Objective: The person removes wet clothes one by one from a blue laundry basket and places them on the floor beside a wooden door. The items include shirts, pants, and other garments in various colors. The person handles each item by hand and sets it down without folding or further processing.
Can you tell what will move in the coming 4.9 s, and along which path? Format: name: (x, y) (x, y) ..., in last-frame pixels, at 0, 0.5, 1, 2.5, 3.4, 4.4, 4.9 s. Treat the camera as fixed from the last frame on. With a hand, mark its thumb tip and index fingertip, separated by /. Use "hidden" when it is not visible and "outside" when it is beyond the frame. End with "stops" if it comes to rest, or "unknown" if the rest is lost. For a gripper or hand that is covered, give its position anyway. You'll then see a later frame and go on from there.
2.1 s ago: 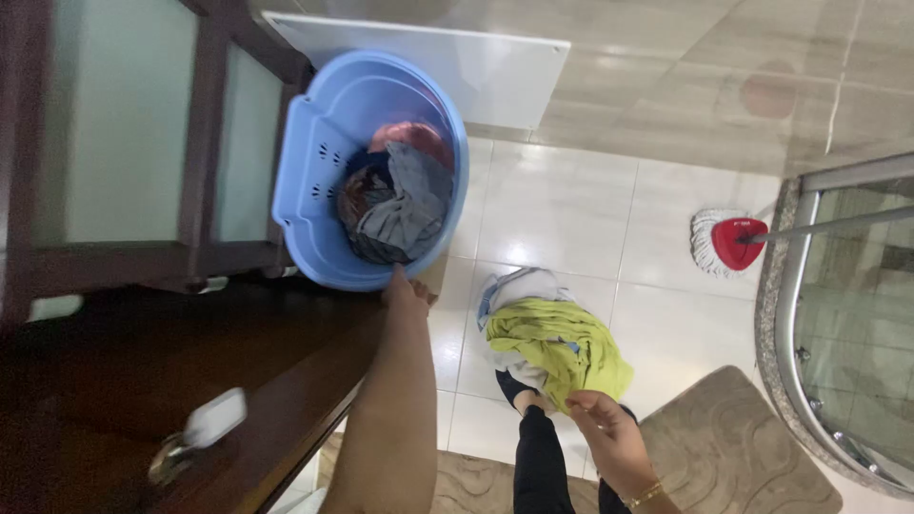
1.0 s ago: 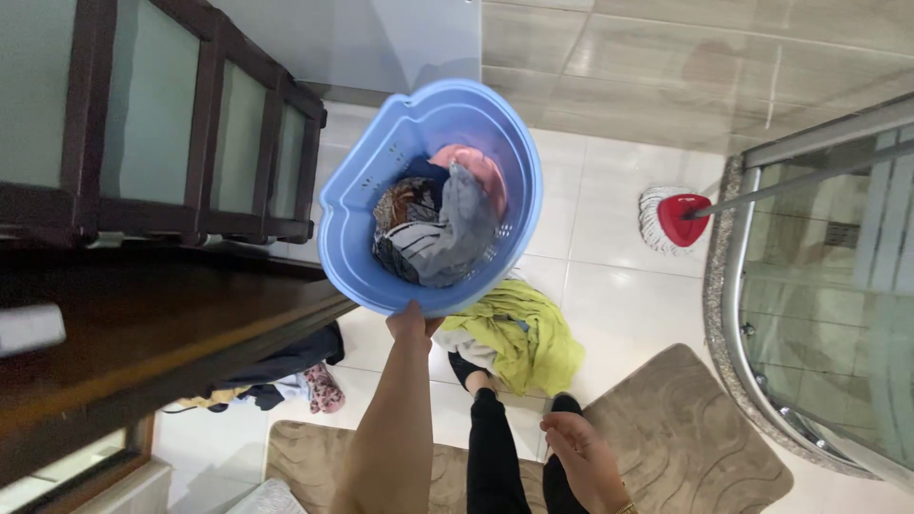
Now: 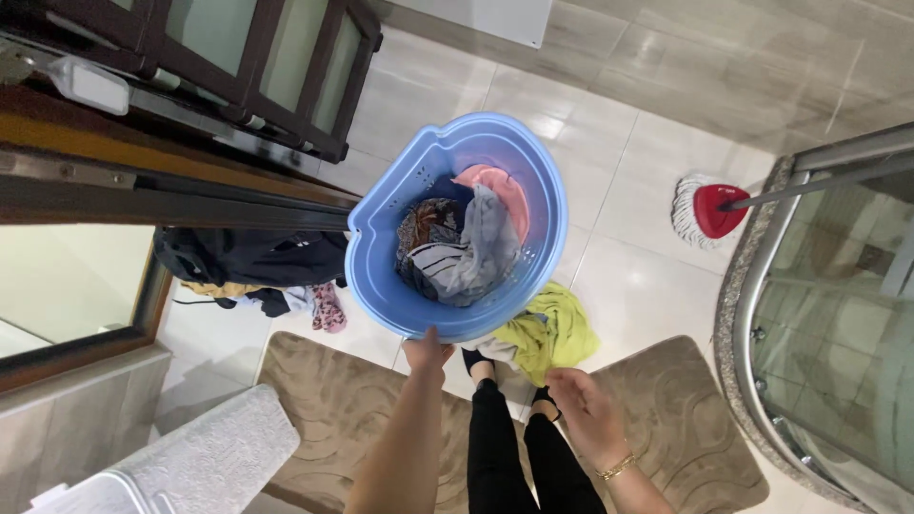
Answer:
light grey-white towel: (477, 250) (477, 250) (480, 242) (601, 452) (527, 372) (540, 324) (540, 324)
grey and orange patterned garment: (427, 228) (427, 228) (427, 228) (427, 228) (427, 228) (427, 228) (449, 243)
left hand: (433, 329)/(431, 327) (470, 307)/(447, 272) (466, 308)/(462, 269) outside (433, 422)/(433, 408) (437, 301)/(425, 287) (448, 264)/(407, 244)
right hand: (555, 384)/(547, 378) (517, 363)/(511, 356) (518, 368)/(512, 355) (574, 428)/(587, 404) (591, 416)/(604, 390) (492, 350)/(494, 329) (480, 343)/(480, 328)

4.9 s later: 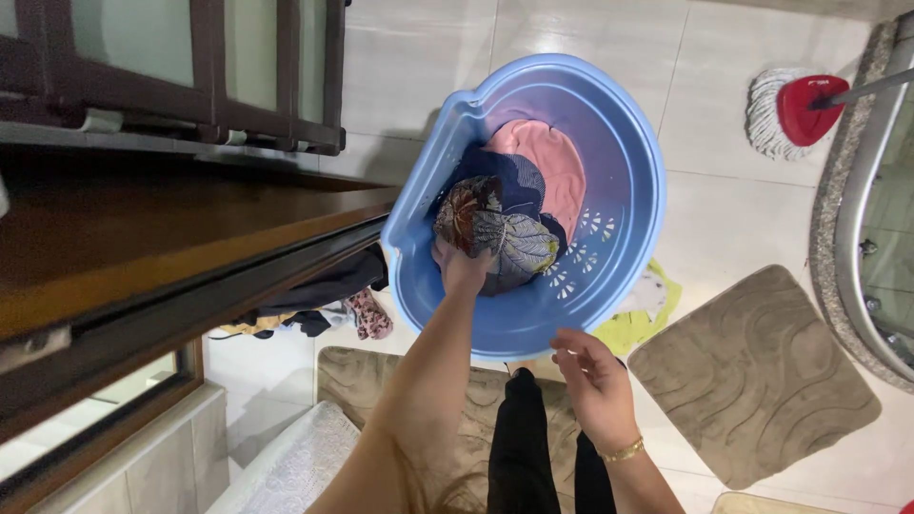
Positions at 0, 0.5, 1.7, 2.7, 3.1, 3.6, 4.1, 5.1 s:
grey and orange patterned garment: (493, 233) (495, 237) (477, 317) (339, 414) (200, 399) outside (104, 304) (298, 305)
left hand: (489, 250)/(437, 236) (458, 255)/(455, 246) (457, 363)/(461, 341) outside outside outside outside (167, 385)/(164, 371)
right hand: (563, 354)/(558, 334) (560, 352)/(556, 336) (559, 411)/(551, 386) (408, 446)/(405, 413) (309, 431)/(295, 408) (248, 424)/(239, 399) (239, 441)/(238, 411) (321, 419)/(319, 391)

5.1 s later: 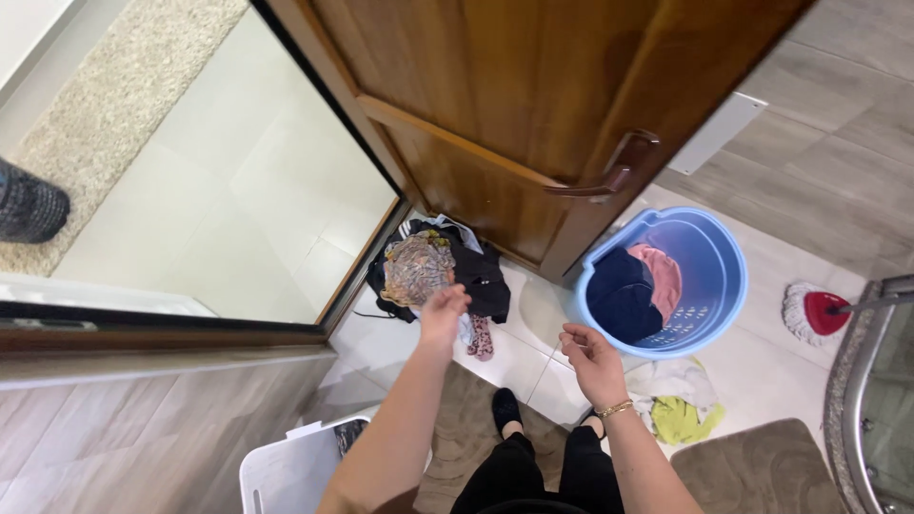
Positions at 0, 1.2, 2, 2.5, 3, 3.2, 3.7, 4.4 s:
navy blue garment with light stitching: (620, 291) (620, 291) (620, 291) (624, 303) (629, 300) (629, 300) (667, 291) (671, 317)
left hand: (465, 295)/(464, 287) (636, 345)/(628, 340) (637, 321)/(630, 319) (638, 324)/(625, 314) (629, 312)/(632, 312) (629, 317)/(622, 302) (670, 298)/(673, 294) (780, 309)/(784, 297)
right hand: (566, 341)/(566, 327) (738, 393)/(736, 378) (703, 351)/(698, 345) (683, 355)/(679, 350) (685, 358)/(681, 350) (695, 358)/(690, 348) (708, 365)/(703, 357) (660, 360)/(706, 326)

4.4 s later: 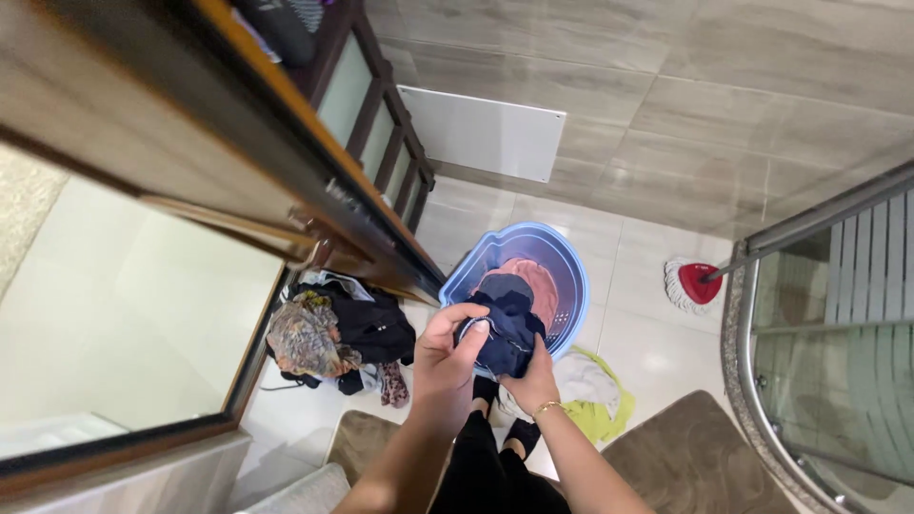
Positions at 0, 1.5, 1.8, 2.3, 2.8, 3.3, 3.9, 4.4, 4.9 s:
navy blue garment with light stitching: (501, 333) (338, 326) (316, 336) (273, 336) (312, 336) stops
left hand: (483, 324)/(484, 312) (282, 396)/(247, 344) (251, 376)/(248, 350) (205, 344)/(197, 334) (235, 338)/(233, 334) (347, 357)/(348, 350) (439, 374)/(438, 365) (508, 384)/(505, 377) (536, 361)/(534, 356)
right hand: (500, 376)/(539, 333) (337, 345)/(351, 330) (296, 343)/(304, 333) (313, 339)/(316, 329) (343, 338)/(345, 330) (414, 344)/(414, 336) (516, 372)/(512, 365) (574, 388)/(569, 379) (581, 373)/(578, 366)

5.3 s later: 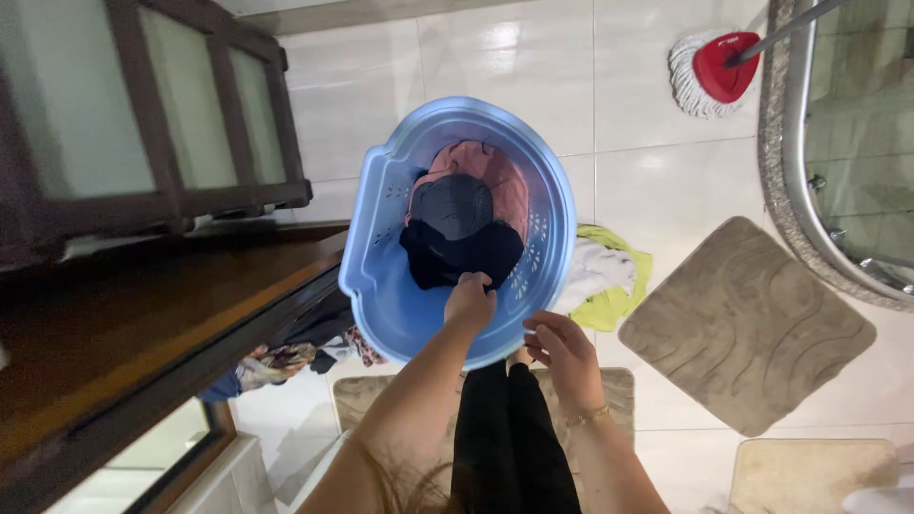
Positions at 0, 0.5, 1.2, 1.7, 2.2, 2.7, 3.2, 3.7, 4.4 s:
small dark navy garment: (458, 256) (458, 256) (458, 259) (456, 258) (459, 277) (445, 299) (371, 326) (310, 353) (234, 332)
left hand: (489, 293)/(486, 283) (506, 257)/(496, 232) (501, 259)/(502, 254) (476, 281)/(475, 272) (450, 327)/(452, 309) (383, 405)/(390, 395) (266, 457)/(269, 446) (164, 494)/(164, 492) (91, 506)/(91, 492)
right hand: (541, 327)/(536, 314) (529, 318)/(523, 307) (532, 324)/(526, 310) (527, 332)/(519, 317) (511, 363)/(501, 349) (468, 413)/(458, 397) (375, 417)/(368, 397) (265, 462)/(265, 443) (210, 497)/(214, 468)

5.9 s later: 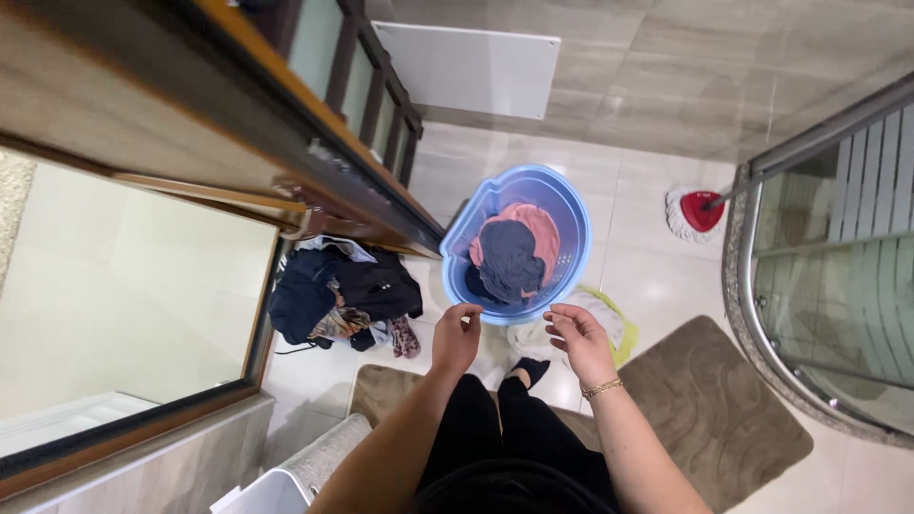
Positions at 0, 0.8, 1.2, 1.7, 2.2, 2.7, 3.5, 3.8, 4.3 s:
blue-grey finely striped garment: (510, 258) (510, 258) (510, 258) (510, 258) (514, 259) (516, 253) (522, 237) (516, 238) (471, 279)
left hand: (476, 318)/(481, 312) (510, 280)/(512, 278) (513, 271)/(518, 271) (527, 279)/(544, 267) (508, 273)/(511, 273) (521, 272)/(522, 261) (519, 256)/(511, 263) (505, 253)/(497, 263) (444, 270)/(433, 286)
right hand: (556, 320)/(554, 307) (567, 311)/(564, 303) (561, 300)/(556, 295) (554, 303)/(551, 301) (556, 302)/(552, 299) (555, 302)/(550, 300) (556, 299)/(551, 295) (551, 302)/(547, 294) (520, 287)/(515, 280)

